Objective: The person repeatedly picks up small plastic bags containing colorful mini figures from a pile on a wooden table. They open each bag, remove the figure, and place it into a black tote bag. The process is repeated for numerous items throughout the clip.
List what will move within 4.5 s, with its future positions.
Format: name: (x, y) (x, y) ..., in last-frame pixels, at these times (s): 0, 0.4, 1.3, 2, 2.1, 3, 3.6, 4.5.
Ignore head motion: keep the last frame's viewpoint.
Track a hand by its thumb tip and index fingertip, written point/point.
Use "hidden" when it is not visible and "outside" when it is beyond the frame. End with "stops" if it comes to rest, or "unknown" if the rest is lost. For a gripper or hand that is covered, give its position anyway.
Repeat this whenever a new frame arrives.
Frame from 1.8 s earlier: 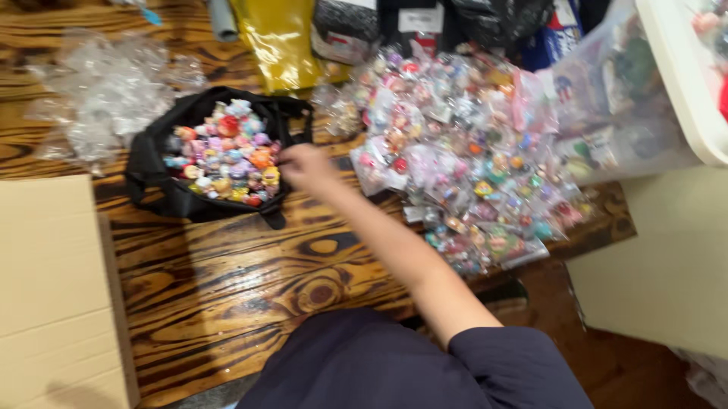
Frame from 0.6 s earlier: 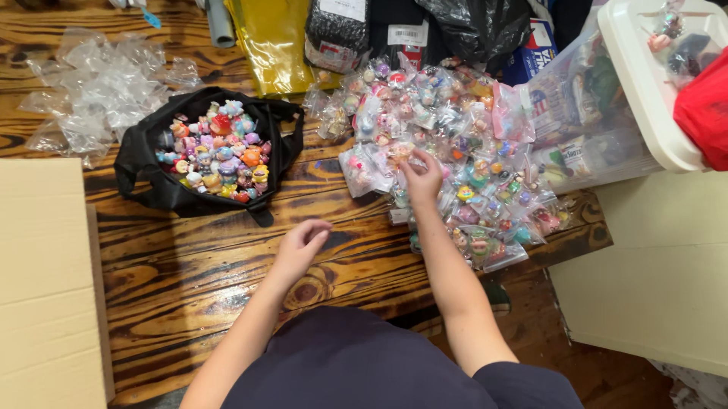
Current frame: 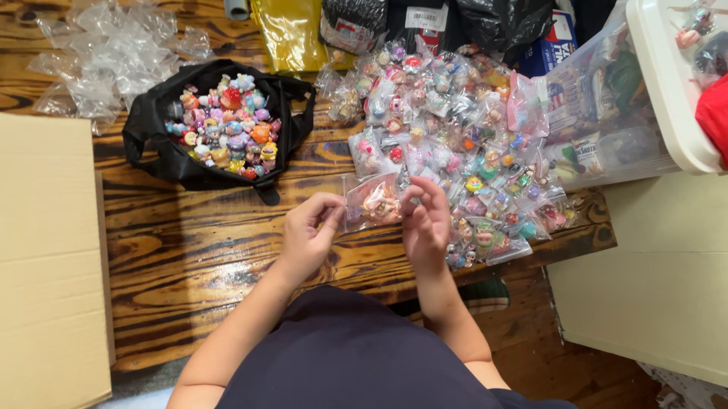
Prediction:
zip bag with peach figure and pink card: (374, 201) (377, 229) (367, 231) (359, 240) (360, 243) (376, 247) (398, 218) (354, 242)
left hand: (340, 211)/(344, 208) (341, 231)/(346, 224) (332, 218)/(335, 216) (336, 216)/(340, 213) (338, 217)/(342, 214) (334, 233)/(350, 231) (324, 229)/(333, 227) (327, 235)/(333, 238)
right hand: (421, 211)/(418, 179) (411, 220)/(407, 205) (405, 237)/(403, 240) (412, 249)/(398, 243) (402, 262)/(388, 225) (408, 254)/(377, 231) (397, 236)/(373, 239) (392, 242)/(385, 218)

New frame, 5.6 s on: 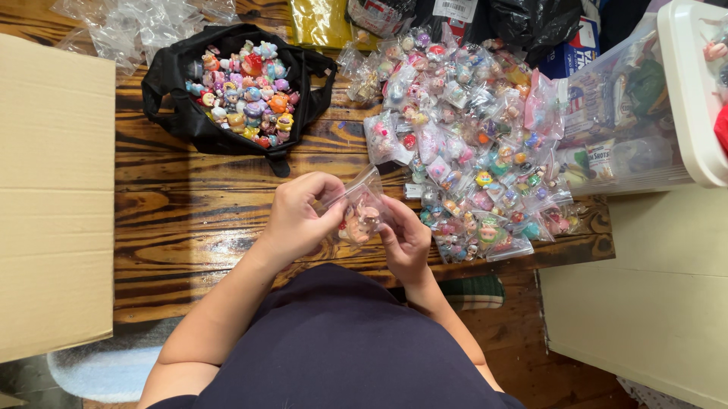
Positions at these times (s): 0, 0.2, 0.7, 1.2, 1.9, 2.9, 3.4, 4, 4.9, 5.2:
zip bag with peach figure and pink card: (359, 211) (361, 210) (358, 212) (360, 210) (366, 238) (374, 234) stops
left hand: (344, 202)/(339, 192) (335, 204)/(338, 189) (344, 200)/(341, 190) (352, 195)/(344, 193) (366, 225)/(352, 224) (354, 230)/(361, 222) (356, 225)/(360, 215) stops
right hand: (379, 225)/(385, 198) (381, 222)/(388, 196) (378, 220)/(382, 198) (380, 220)/(382, 200) (380, 200)/(372, 205) (392, 195)/(384, 204) (386, 198)/(380, 206) (387, 199)/(382, 204) (384, 206)/(380, 208) (384, 205)/(381, 207)

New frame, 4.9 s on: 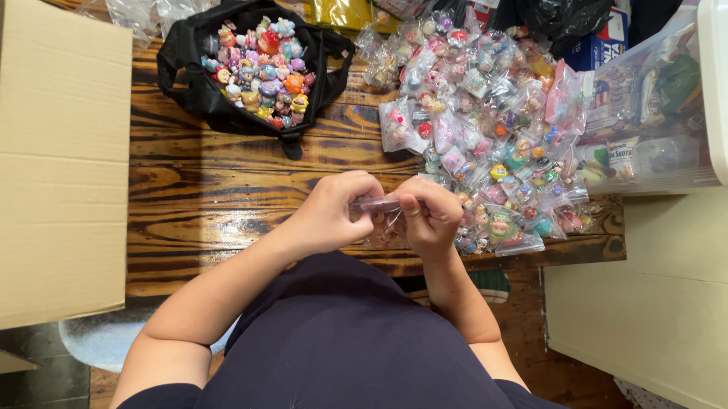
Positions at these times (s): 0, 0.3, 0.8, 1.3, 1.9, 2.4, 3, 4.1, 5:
zip bag with peach figure and pink card: (384, 220) (384, 221) (385, 221) (386, 221) (383, 220) (382, 219) (383, 218) (328, 88) (207, 56)
left hand: (372, 215)/(377, 202) (373, 216)/(377, 201) (375, 216)/(379, 200) (377, 216)/(379, 202) (378, 214)/(376, 200) (377, 208)/(377, 200) (378, 207)/(380, 197) (203, 94)/(182, 75) (203, 91)/(187, 50)
right hand: (400, 195)/(395, 197) (400, 194)/(396, 196) (402, 192)/(397, 194) (401, 193)/(395, 196) (396, 192)/(392, 195) (395, 189)/(390, 193) (400, 183)/(395, 189) (359, 87)/(354, 90) (251, 73)/(236, 55)

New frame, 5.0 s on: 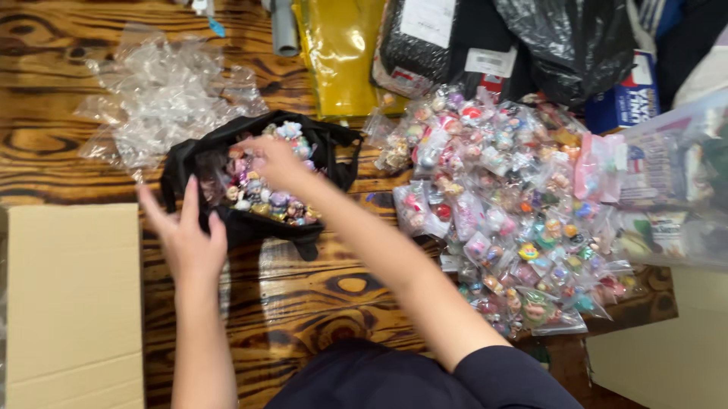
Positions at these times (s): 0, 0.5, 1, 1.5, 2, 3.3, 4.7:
pale yellow mini figure: hidden (451, 181) (448, 169) (398, 244) (416, 300) (420, 333) (316, 182)
small clear plastic bag: hidden (451, 181) (449, 170) (402, 245) (420, 306) (426, 336) (249, 261)
left hand: (214, 215)/(193, 179) (330, 283)/(329, 283) (340, 299)/(338, 294) (389, 264)/(377, 237) (425, 334)/(411, 327) (403, 343)/(407, 345) (234, 284)/(229, 267)
right hand: (259, 164)/(242, 148) (411, 202)/(428, 193) (446, 183)/(461, 169) (412, 265)/(418, 252) (421, 321)/(436, 296) (433, 336)/(435, 319) (326, 177)/(326, 172)

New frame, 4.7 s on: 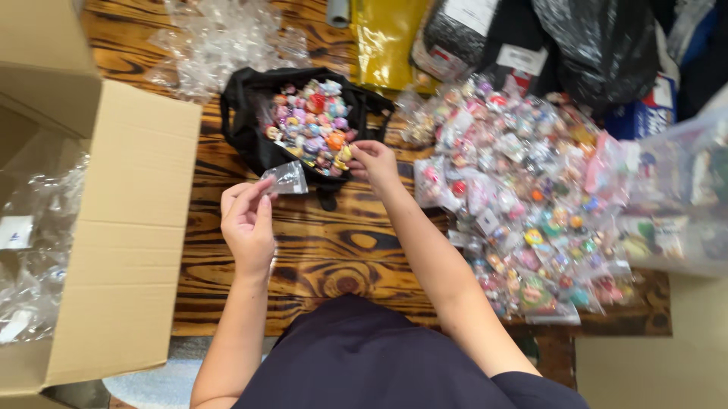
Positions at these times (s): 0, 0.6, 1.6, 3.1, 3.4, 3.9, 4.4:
small clear plastic bag: (286, 180) (263, 127) hidden hidden hidden hidden hidden
pink mini figure: (409, 238) (409, 238) (407, 244) (412, 260) (417, 266) (427, 271) (417, 274)
small clear plastic bag: (409, 239) (409, 239) (409, 248) (416, 265) (422, 269) (432, 275) (422, 278)
left hand: (270, 196)/(269, 180) (251, 141)/(245, 127) unknown
right hand: (355, 149)/(355, 147) (414, 214)/(413, 210) (410, 250)/(415, 254) (424, 269)/(424, 267) (426, 272)/(427, 260) (431, 276)/(425, 259) (422, 278)/(424, 263)

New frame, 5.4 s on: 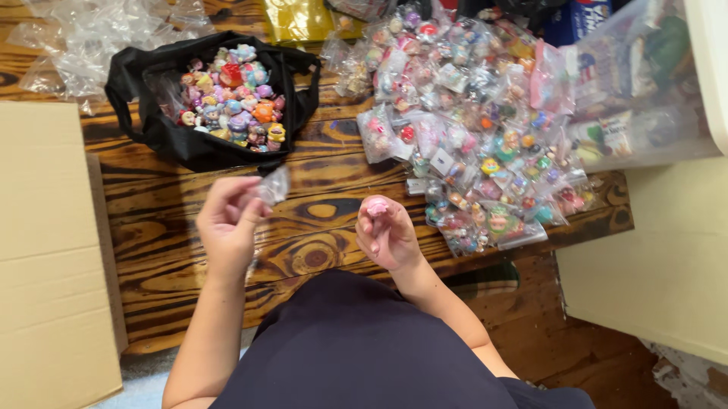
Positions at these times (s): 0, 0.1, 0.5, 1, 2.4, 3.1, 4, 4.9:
pink mini figure: (378, 208) (363, 193) (273, 105) hidden hidden hidden hidden hidden
small clear plastic bag: (272, 186) (247, 163) hidden hidden hidden hidden hidden hidden
green mini figure: (500, 222) (500, 222) (500, 222) hidden (467, 235) hidden (367, 206) (397, 201)
larger clear zip bag: (508, 226) (508, 226) (508, 226) hidden (461, 234) (391, 229) (372, 209) (328, 187)
left hand: (262, 198)/(252, 177) (237, 179)/(228, 162) (155, 40)/outside (238, 194)/(239, 179) (435, 241)/(429, 227) (395, 238)/(385, 242) (395, 238)/(395, 229) (283, 180)/(276, 175)
right hand: (392, 210)/(367, 209) (373, 191)/(354, 192) (275, 107)/(273, 109) (445, 147)/(443, 143) (469, 250)/(489, 227) (390, 256)/(401, 242) (388, 222)/(389, 197) (419, 211)/(420, 185)

